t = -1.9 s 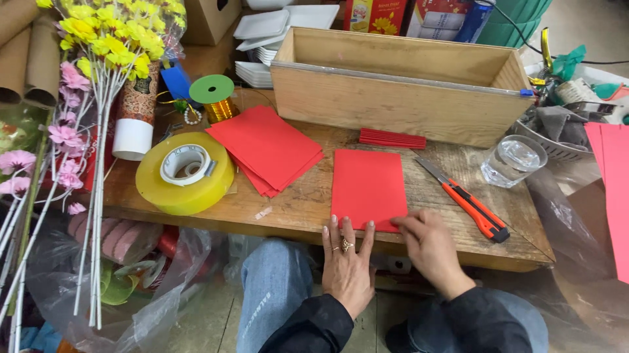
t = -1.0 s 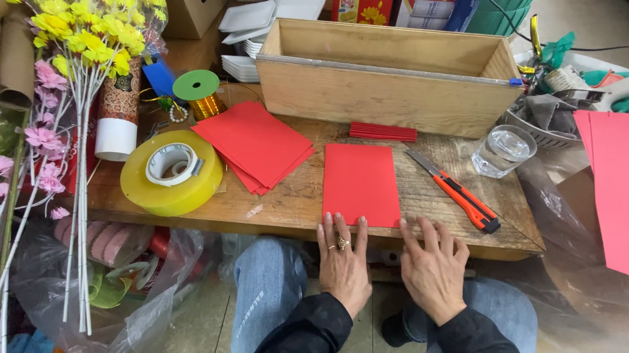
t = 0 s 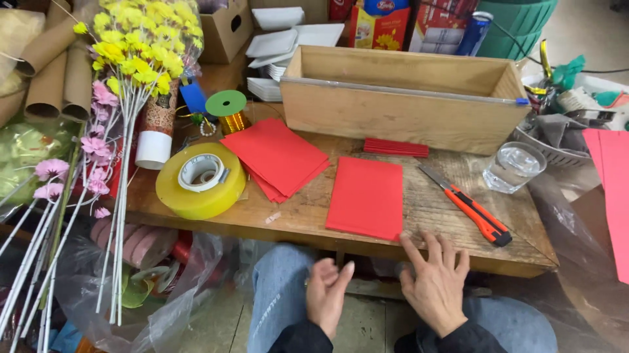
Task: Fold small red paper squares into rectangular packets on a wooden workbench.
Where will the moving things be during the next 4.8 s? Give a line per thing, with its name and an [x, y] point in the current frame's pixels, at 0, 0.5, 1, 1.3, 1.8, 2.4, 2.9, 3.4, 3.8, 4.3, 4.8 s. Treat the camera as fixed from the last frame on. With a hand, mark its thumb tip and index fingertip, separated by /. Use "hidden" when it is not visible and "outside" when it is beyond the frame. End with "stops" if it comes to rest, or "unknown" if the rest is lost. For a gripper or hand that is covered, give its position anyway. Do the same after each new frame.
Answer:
left hand: [349, 267]/[334, 261] [370, 233]/[378, 252] [344, 225]/[354, 206] [365, 241]/[372, 224] [350, 233]/[364, 223] [354, 229]/[368, 225] [359, 230]/[366, 228] [374, 243]/[365, 220] [392, 271]/[371, 224] [380, 275]/[371, 225] [384, 270]/[373, 225]
right hand: [404, 271]/[403, 237] [410, 284]/[413, 253] [426, 258]/[430, 231] [390, 251]/[389, 237] [387, 235]/[385, 227] [394, 229]/[392, 223] [393, 226]/[392, 221] [394, 229]/[391, 224] [394, 238]/[393, 222] [383, 247]/[377, 223] [396, 251]/[398, 226]

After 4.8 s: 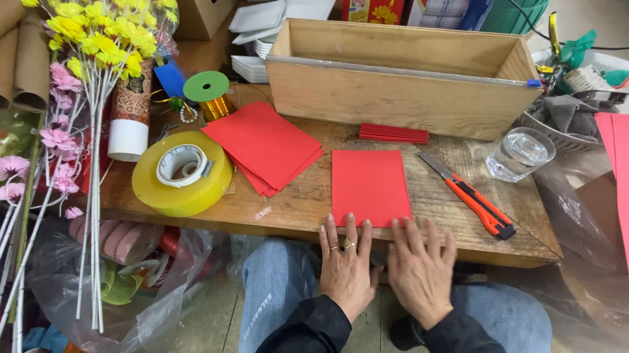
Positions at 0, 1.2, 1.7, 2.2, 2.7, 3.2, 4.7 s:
red paper sheet with pleated edge: [371, 187] [363, 194] [337, 178] [369, 200] [369, 193] stops
left hand: [379, 268]/[367, 222] [356, 272]/[335, 256] [337, 226]/[338, 220] [380, 239]/[384, 232] [356, 233]/[363, 223] [346, 225]/[358, 226] [368, 266]/[365, 221]
right hand: [393, 248]/[395, 222] [401, 260]/[404, 228] [422, 258]/[433, 226] [400, 245]/[395, 233] [394, 236]/[394, 229] [392, 223]/[393, 220] [374, 244]/[373, 223]

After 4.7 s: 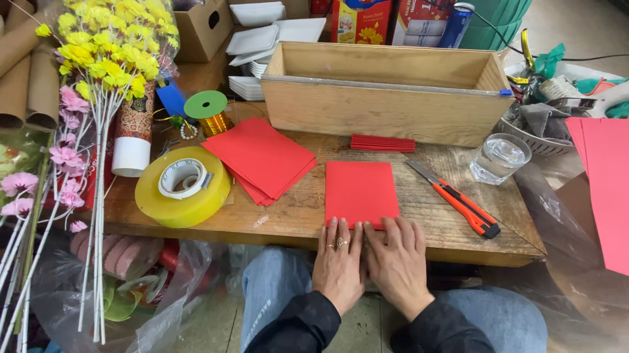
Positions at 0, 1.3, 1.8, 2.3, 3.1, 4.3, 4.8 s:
red paper sheet with pleated edge: [361, 194] [361, 192] [361, 193] [359, 195] [323, 187] [367, 202] [363, 199]
left hand: [363, 267]/[359, 224] [361, 266]/[358, 221] [373, 267]/[364, 222] [336, 263]/[313, 237] [325, 228]/[321, 244] [336, 241]/[352, 234] [333, 239]/[353, 233]
right hand: [368, 245]/[366, 224] [389, 253]/[399, 218] [394, 262]/[400, 222] [388, 261]/[397, 224] [392, 267]/[399, 238] [383, 241]/[380, 231] [381, 239]/[381, 227]

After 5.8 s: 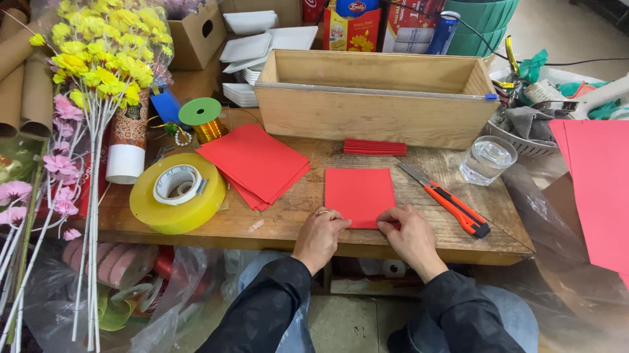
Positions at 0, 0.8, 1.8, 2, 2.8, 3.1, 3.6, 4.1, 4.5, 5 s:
red paper sheet with pleated edge: [360, 198] [361, 198] [362, 197] [362, 198] [329, 211] [322, 226] [343, 197] [362, 204] stops
left hand: [344, 227]/[350, 229] [364, 268]/[354, 225] [374, 277]/[357, 222] [395, 272]/[386, 225] [334, 274]/[292, 253] [321, 247]/[334, 248] [353, 226]/[358, 201] [347, 240]/[351, 223] [340, 236]/[351, 229] [343, 228]/[348, 230]
right hand: [381, 226]/[380, 222] [363, 247]/[362, 224] [392, 257]/[401, 223] [398, 262]/[401, 225] [373, 260]/[384, 206] [350, 271]/[338, 244] [399, 246]/[401, 223] [397, 233]/[393, 223] [381, 239]/[379, 230] [380, 227]/[379, 221]

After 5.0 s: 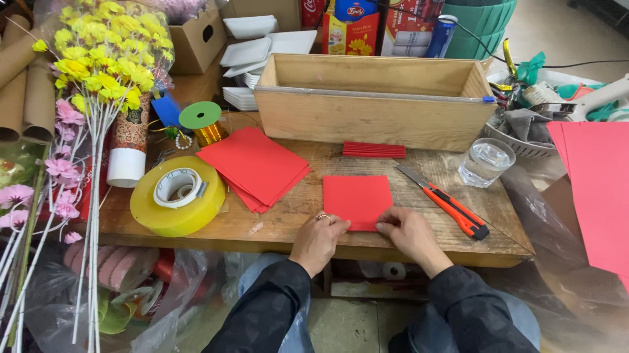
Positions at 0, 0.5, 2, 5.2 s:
left hand: [343, 230]/[348, 231] [346, 229]/[348, 232] [385, 288]/[374, 229] unknown
right hand: [379, 228]/[379, 222] [378, 228]/[379, 223] [391, 252]/[393, 226] unknown

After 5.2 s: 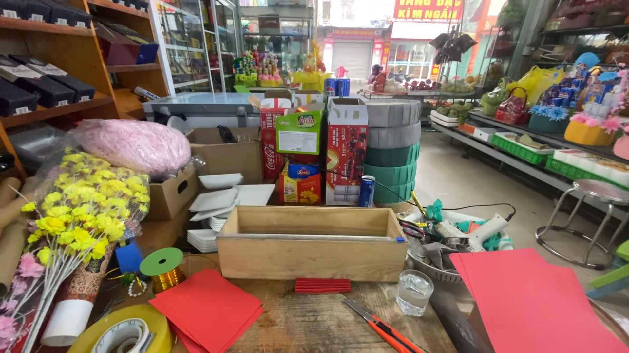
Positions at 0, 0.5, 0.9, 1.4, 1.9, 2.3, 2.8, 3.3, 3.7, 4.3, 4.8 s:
red paper sheet with pleated edge: hidden outside [309, 344] [311, 348] [312, 342] stops

